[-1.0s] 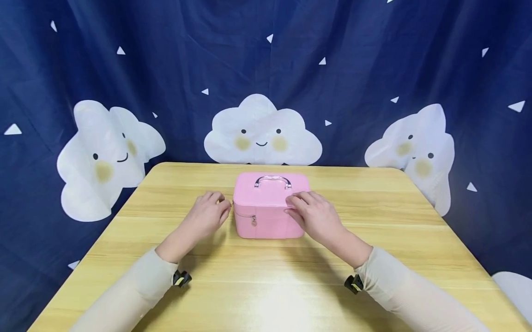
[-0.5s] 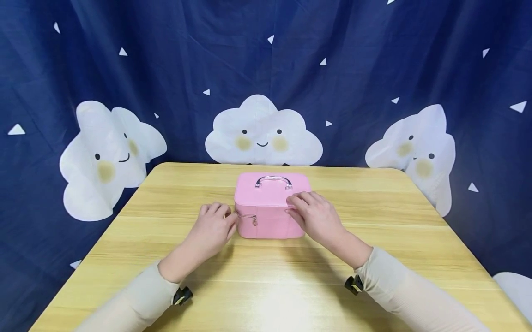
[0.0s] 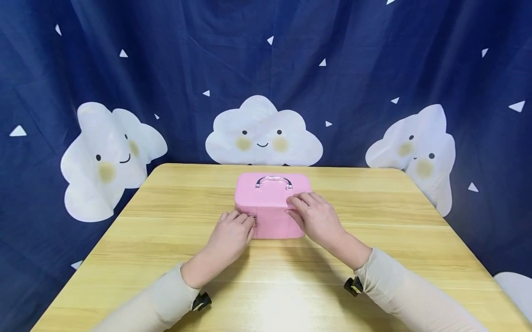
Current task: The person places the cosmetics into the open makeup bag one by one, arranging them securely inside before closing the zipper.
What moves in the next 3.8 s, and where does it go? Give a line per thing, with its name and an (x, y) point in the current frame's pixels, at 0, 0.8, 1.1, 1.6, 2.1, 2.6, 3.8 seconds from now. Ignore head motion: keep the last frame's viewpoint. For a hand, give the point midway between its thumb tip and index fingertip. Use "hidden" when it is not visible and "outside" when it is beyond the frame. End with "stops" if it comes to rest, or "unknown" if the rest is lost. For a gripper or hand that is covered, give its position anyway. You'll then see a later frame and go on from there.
left hand: (251, 226) (235, 209) (238, 200) (242, 195) (274, 223) (287, 227) (238, 216)
right hand: (286, 208) (302, 205) (302, 207) (300, 216) (294, 227) (302, 207) (295, 192)

